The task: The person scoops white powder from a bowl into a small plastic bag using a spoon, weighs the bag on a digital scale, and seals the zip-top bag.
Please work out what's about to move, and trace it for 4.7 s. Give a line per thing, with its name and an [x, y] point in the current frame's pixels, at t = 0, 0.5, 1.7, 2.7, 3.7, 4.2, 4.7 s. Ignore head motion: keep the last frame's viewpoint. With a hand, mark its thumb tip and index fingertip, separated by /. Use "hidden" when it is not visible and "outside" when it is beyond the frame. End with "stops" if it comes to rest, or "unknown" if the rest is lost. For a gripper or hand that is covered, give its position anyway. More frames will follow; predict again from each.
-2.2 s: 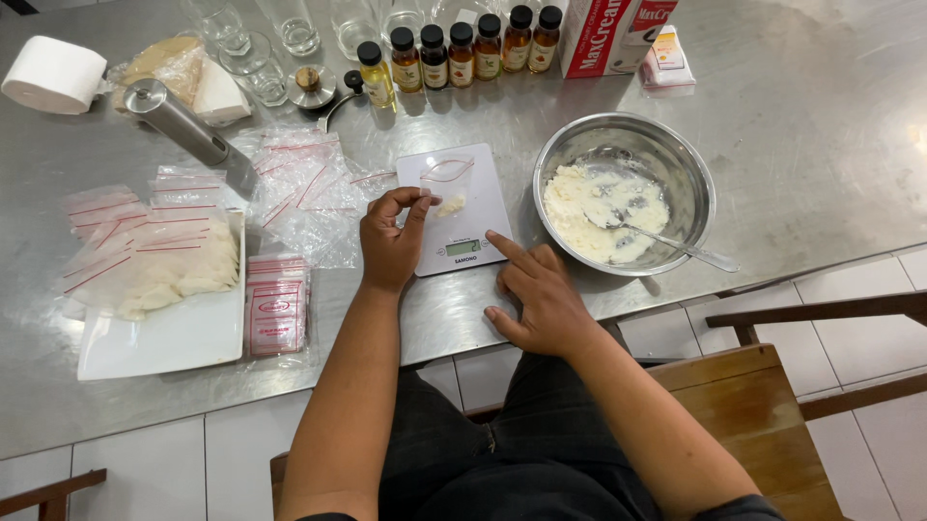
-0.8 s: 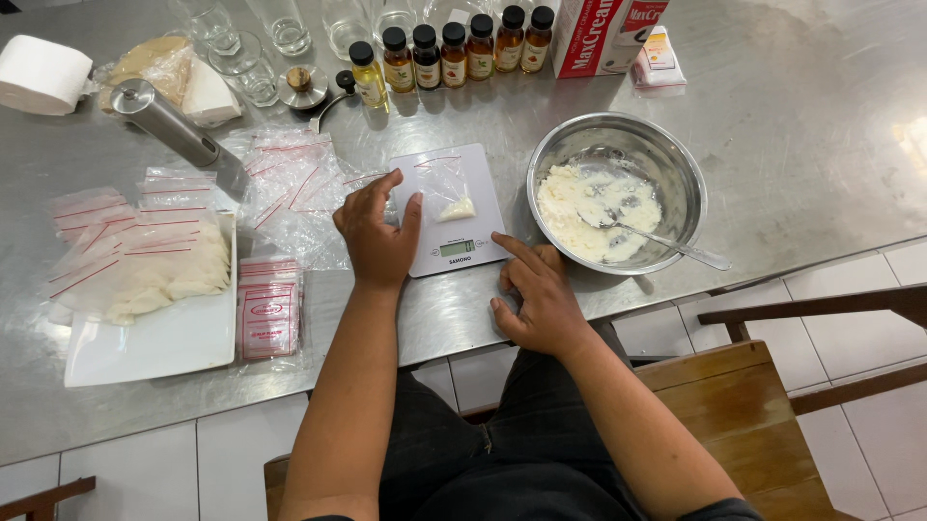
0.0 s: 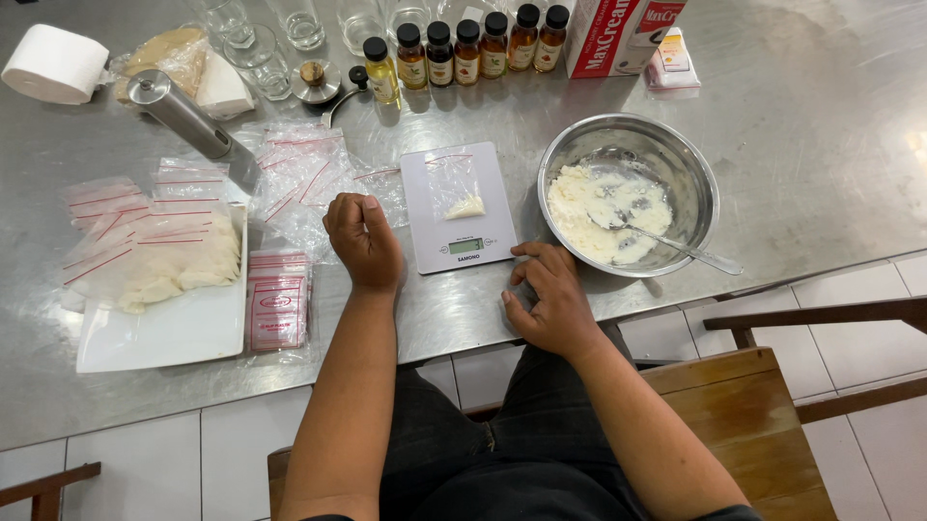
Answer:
small clear zip-top bag with white powder: [456, 188] [456, 188] [476, 169] [513, 210] [562, 278] stops
metal spoon: [665, 240] [665, 240] [665, 240] [663, 220] [677, 250] [692, 246] [691, 246]
left hand: [365, 199]/[377, 221] [372, 197]/[376, 222] [474, 175]/[425, 117] [529, 225]/[482, 157] [571, 296]/[564, 233] [574, 291]/[553, 228] [574, 295]/[574, 246]
right hand: [504, 292]/[518, 286] [517, 272]/[522, 286] [526, 288]/[524, 286] [705, 230]/[722, 206] [729, 244]/[694, 247] [758, 244]/[724, 242] [761, 245]/[724, 243]

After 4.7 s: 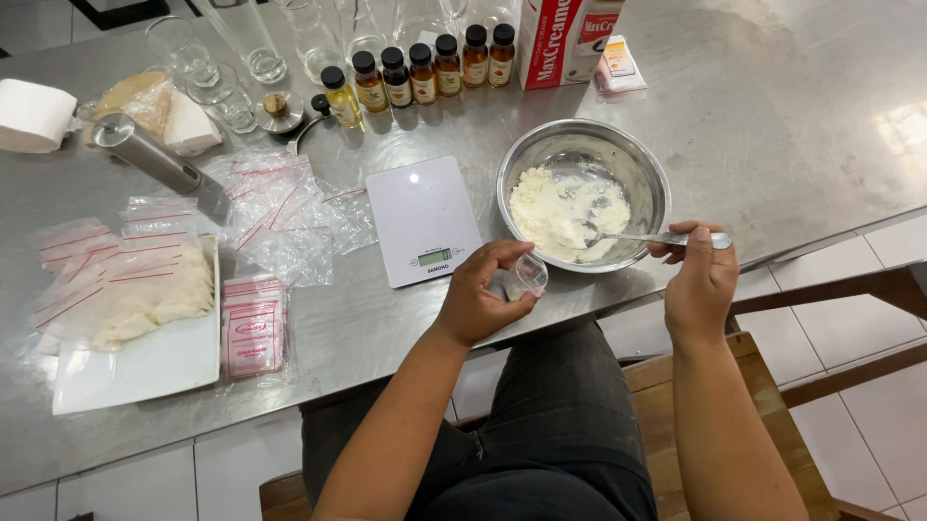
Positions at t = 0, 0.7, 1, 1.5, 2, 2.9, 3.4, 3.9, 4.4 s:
small clear zip-top bag with white powder: [526, 275] [526, 272] [523, 271] [523, 265] [523, 265] [518, 268] [515, 266] [435, 203] [424, 181]
metal spoon: [646, 237] [637, 237] [644, 232] [650, 232] [624, 245] [618, 250] [653, 233] [642, 248] [612, 235]
left hand: [537, 294]/[532, 247] [539, 290]/[524, 243] [537, 288]/[523, 243] [538, 283]/[510, 233] [536, 280]/[508, 229] [532, 282]/[507, 225] [529, 278]/[494, 223] [451, 201]/[396, 159] [437, 191]/[380, 146]
right hand: [707, 230]/[674, 232] [688, 229]/[658, 234] [712, 225]/[680, 226] [729, 213]/[701, 220] [684, 226]/[654, 234] [680, 240]/[642, 245] [728, 227]/[700, 228] [688, 250]/[671, 249] [665, 264]/[668, 249]

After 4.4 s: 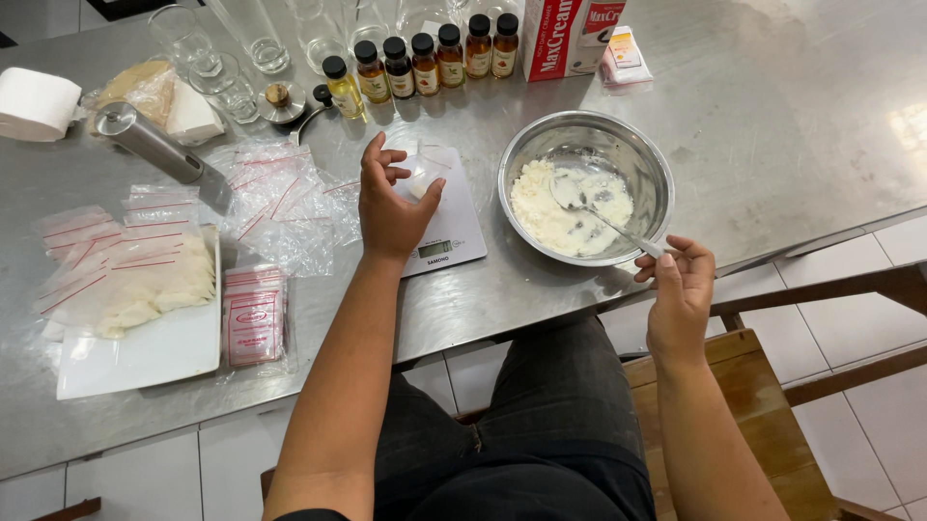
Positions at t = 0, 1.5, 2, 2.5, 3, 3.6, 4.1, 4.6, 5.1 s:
small clear zip-top bag with white powder: [426, 171] [430, 177] [445, 172] [344, 264] [408, 311] [406, 223] [408, 191] stops
left hand: [438, 182]/[382, 136] [314, 209]/[322, 201] [439, 166]/[433, 168] [333, 264]/[322, 260] [407, 324]/[400, 315] [407, 229]/[394, 227] [378, 225]/[353, 203] [400, 326]/[391, 311] [393, 325]/[390, 317]
right hand: [668, 257]/[671, 243] [527, 284]/[519, 281] [519, 290]/[517, 294] [524, 283]/[518, 296] [519, 289]/[516, 300] [518, 295]/[514, 299] [521, 286]/[514, 297] [522, 284]/[524, 301] [524, 283]/[525, 301]

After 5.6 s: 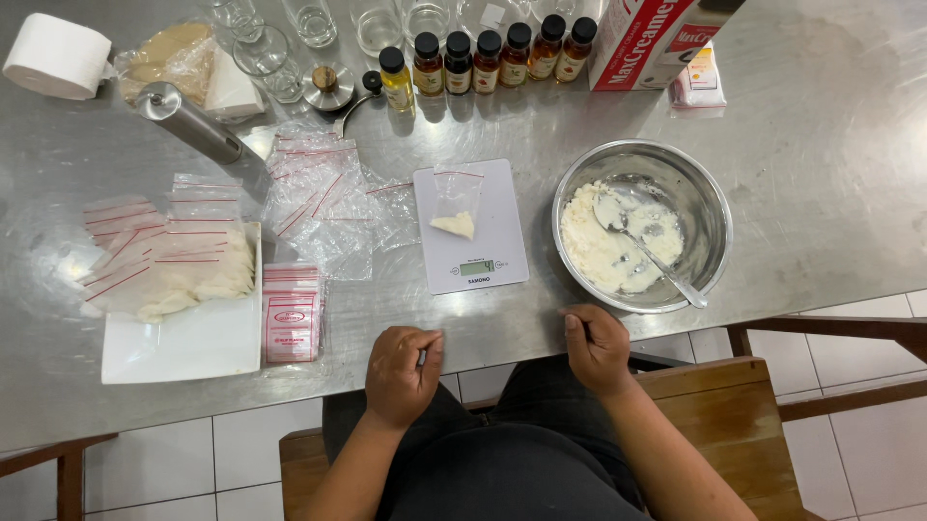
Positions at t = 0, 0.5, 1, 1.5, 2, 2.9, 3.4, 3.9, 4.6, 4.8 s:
small clear zip-top bag with white powder: [456, 205] [456, 205] [465, 196] [475, 192] [481, 203] [482, 218] stops
metal spoon: [650, 255] [650, 255] [652, 253] [690, 229] [677, 210] [608, 199] [565, 221] [732, 243] [677, 265] [654, 252]
left hand: [441, 339]/[439, 341] [441, 317]/[426, 303] [485, 191]/[435, 172] [495, 199]/[458, 169] [502, 218]/[474, 179] [501, 240]/[491, 187] [500, 234]/[490, 186] [431, 283]/[416, 251] [406, 340]/[402, 338] [405, 345]/[397, 353]
right hand: [576, 314]/[562, 318] [659, 347]/[661, 356] [693, 287]/[693, 317] [738, 236]/[720, 227] [742, 204]/[718, 208] [690, 184]/[662, 190] [605, 227]/[588, 225] [823, 253]/[790, 252] [759, 305]/[743, 288] [742, 319]/[730, 308]

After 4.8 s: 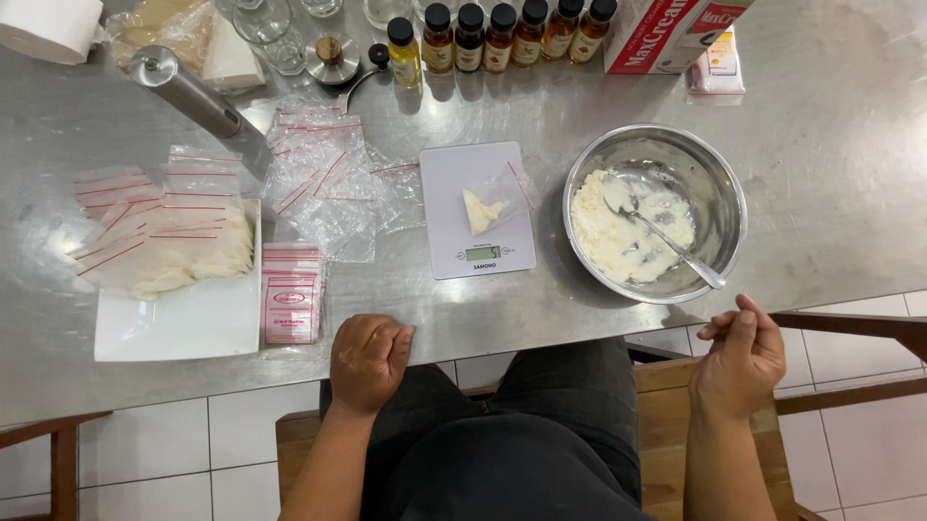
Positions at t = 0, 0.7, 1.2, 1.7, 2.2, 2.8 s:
small clear zip-top bag with white powder: [494, 200] [494, 200] [507, 196] [504, 322] [511, 321] [499, 334]
left hand: [408, 329]/[399, 337] [443, 265]/[449, 258] [508, 192]/[509, 173] [507, 328]/[482, 311] [481, 346]/[472, 328] [477, 354]/[467, 334]
right hand: [751, 312]/[739, 301] [708, 336]/[695, 332] [673, 370]/[653, 372] [526, 337]/[541, 270] [553, 302]/[545, 302] [536, 322]/[533, 320]

